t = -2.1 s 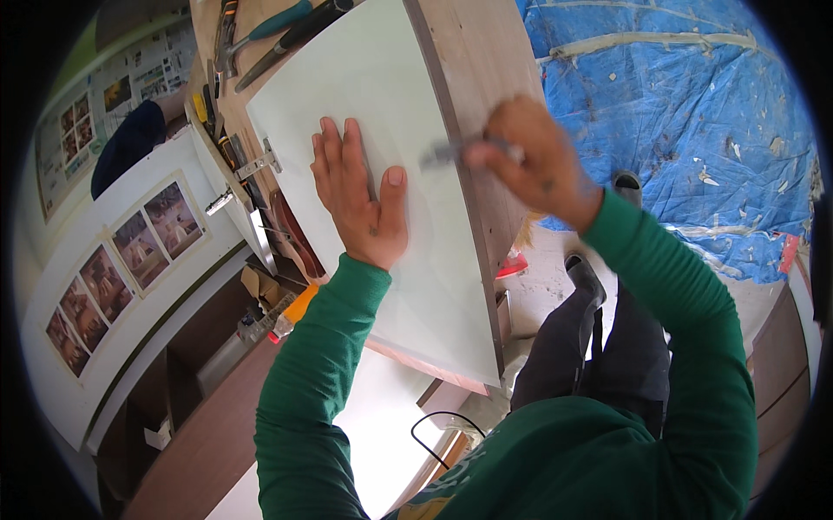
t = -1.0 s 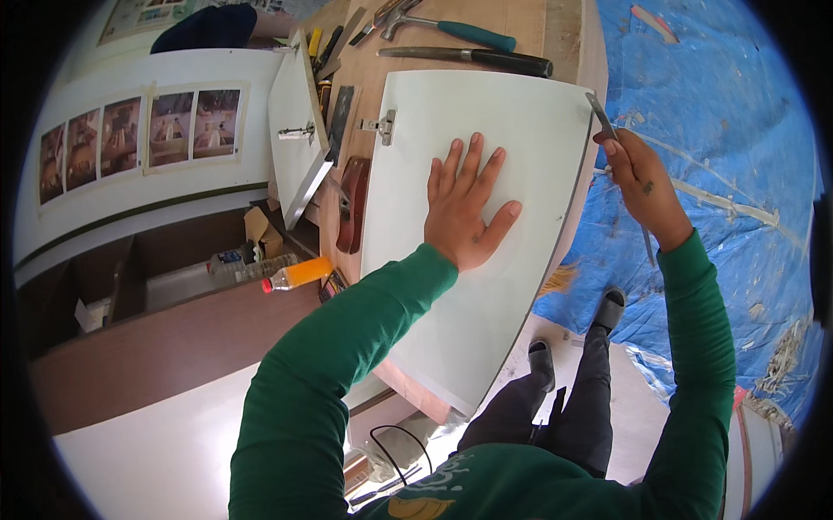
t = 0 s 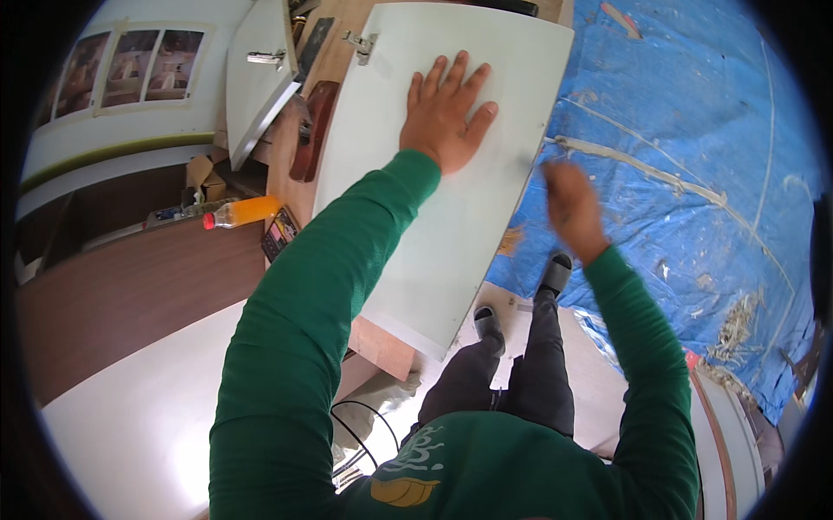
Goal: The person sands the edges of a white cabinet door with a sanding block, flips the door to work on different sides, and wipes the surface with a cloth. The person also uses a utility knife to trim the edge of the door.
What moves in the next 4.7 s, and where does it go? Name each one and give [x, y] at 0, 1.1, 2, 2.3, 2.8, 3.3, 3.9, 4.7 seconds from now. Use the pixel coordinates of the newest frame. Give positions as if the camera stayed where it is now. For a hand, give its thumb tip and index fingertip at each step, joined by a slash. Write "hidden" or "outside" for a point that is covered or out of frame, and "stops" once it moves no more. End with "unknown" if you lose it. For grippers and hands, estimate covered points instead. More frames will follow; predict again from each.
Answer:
flat metal file: [557, 195] [581, 393] [613, 440] [678, 413] [713, 395] [687, 370] [612, 440] [626, 29]
left hand: [493, 108]/[485, 67] [499, 263]/[512, 218] [506, 233]/[511, 188] [537, 125]/[538, 75] [561, 81]/[561, 38] [493, 295]/[494, 259] [467, 368]/[461, 336] [536, 229]/[532, 175]
right hand: [551, 188]/[543, 172] [580, 362]/[581, 357] [612, 419]/[607, 426] [671, 388]/[667, 395] [703, 376]/[702, 383] [688, 339]/[687, 347] [623, 425]/[623, 428] [645, 80]/[652, 68]

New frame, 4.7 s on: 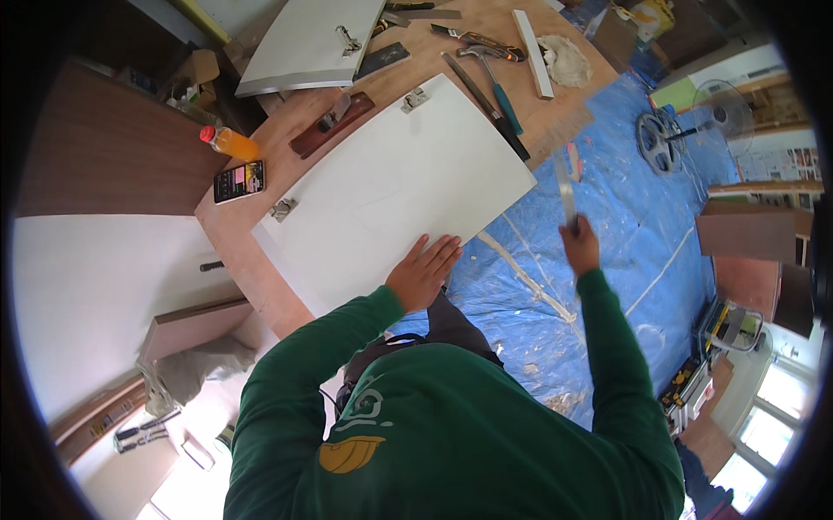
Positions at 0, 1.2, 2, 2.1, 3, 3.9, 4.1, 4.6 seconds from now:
flat metal file: [569, 208] hidden [453, 135] [453, 135] hidden hidden hidden hidden
black sanding block: [380, 60] [378, 63] [501, 221] [491, 279] [425, 291] [387, 316] [369, 336] [411, 358]
left hand: [442, 280]/[458, 248] [389, 199]/[375, 174] [402, 201]/[390, 171] [406, 214]/[399, 177] [401, 252]/[414, 207] [404, 249]/[416, 206] [403, 249]/[414, 205] [382, 308]/[404, 262]
right hand: [559, 228]/[569, 223] [394, 69]/[386, 47] [554, 214]/[500, 201] [535, 276]/[497, 253] [420, 288]/[443, 273] [365, 325]/[397, 309] [354, 338]/[387, 322] [430, 348]/[438, 335]

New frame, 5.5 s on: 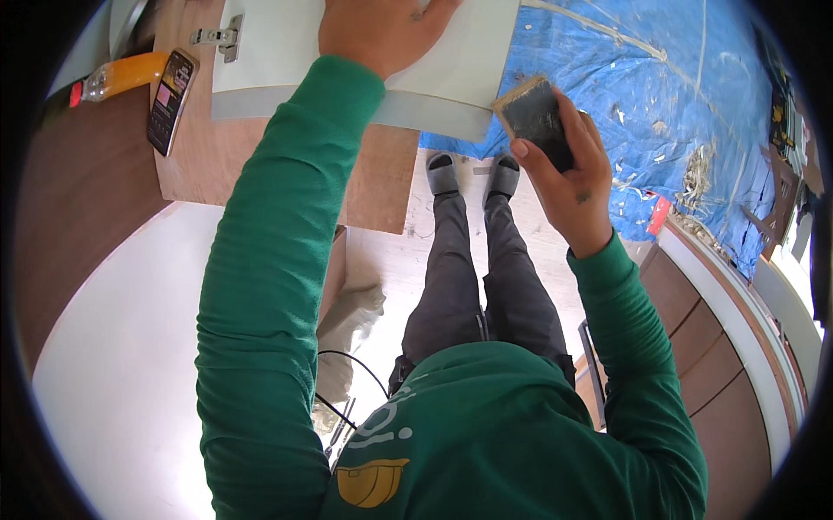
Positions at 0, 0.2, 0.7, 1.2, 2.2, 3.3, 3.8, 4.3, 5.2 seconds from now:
black sanding block: [536, 123] [530, 110] [536, 102] [551, 165] [522, 41] outside outside [521, 94] outside
right hand: [516, 144]/[550, 91] [508, 130]/[543, 75] [513, 120]/[542, 66] [546, 170]/[564, 112] [515, 19]/[524, 4] outside outside [505, 114]/[535, 61] outside

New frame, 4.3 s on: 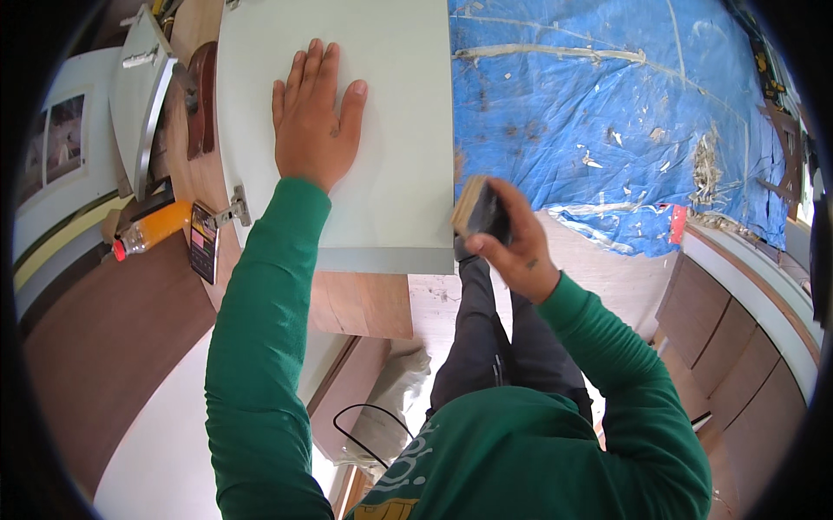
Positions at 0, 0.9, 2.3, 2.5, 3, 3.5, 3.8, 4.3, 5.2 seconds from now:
black sanding block: [480, 216] [479, 21] [455, 91] [491, 206] [459, 160] outside outside [450, 12] [466, 32]
left hand: [360, 86]/[334, 47] [360, 87]/[336, 47] [359, 98]/[333, 60] [370, 83]/[344, 46] outside outside stops
right hand: [468, 241]/[490, 174] outside [437, 97]/[450, 48] [475, 237]/[489, 168] [450, 197]/[458, 122] outside [431, 6]/outside [437, 34]/outside [464, 60]/outside

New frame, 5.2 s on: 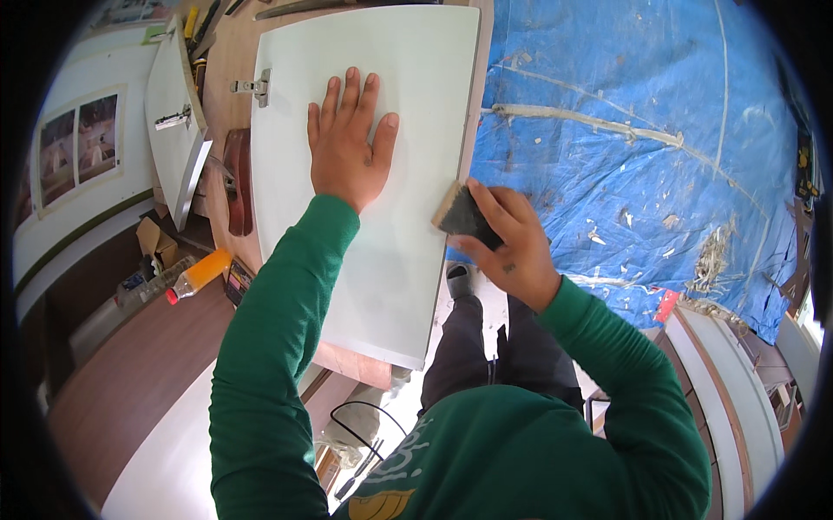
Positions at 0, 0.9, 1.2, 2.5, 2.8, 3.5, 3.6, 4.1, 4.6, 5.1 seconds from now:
black sanding block: [466, 217] [482, 88] outside [476, 75] [465, 193] [475, 62] outside outside [597, 299] [602, 304]
right hand: [458, 241]/[472, 177] [464, 110]/[489, 57] outside [457, 94]/[481, 52] [450, 200]/[471, 133] [455, 82]/[478, 39] [461, 18]/outside outside [591, 273]/[596, 266] [597, 283]/[607, 270]

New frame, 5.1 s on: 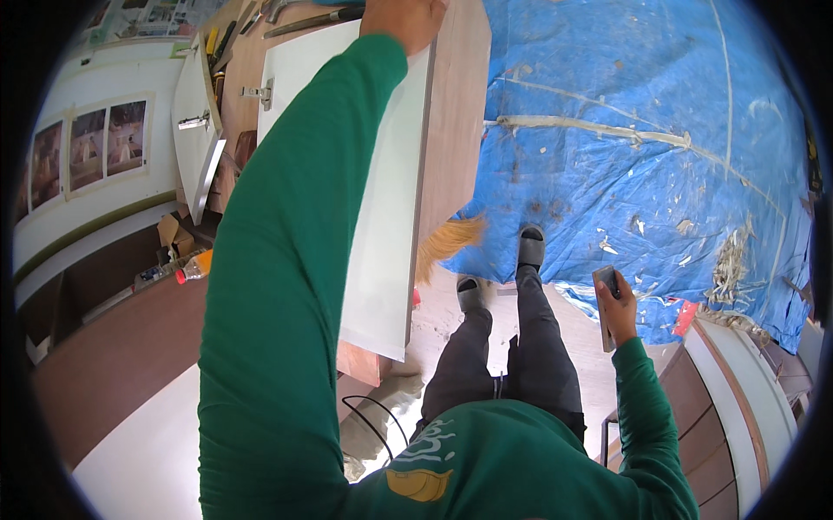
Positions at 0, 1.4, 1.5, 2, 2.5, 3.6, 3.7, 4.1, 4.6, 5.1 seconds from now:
black sanding block: [607, 307] [429, 211] [435, 147] [440, 149] [499, 78] [598, 289] [600, 284] [602, 277] [619, 349] [619, 345]
left hand: [436, 4]/outside [374, 131]/[364, 100] [374, 132]/[363, 102] [379, 137]/[365, 106] [390, 142]/[363, 100] [442, 118]/[426, 64] [434, 177]/[422, 125] [424, 327]/[408, 292] [400, 400]/[403, 400] [456, 337]/[456, 345]
right hand: [599, 283]/[612, 271] [419, 242]/[435, 184] [421, 176]/[442, 123] [424, 163]/[446, 115] [494, 40]/[498, 35] [592, 265]/[600, 256] [593, 259]/[602, 250] [588, 251]/[600, 239] [598, 344]/[618, 336] [592, 341]/[620, 320]

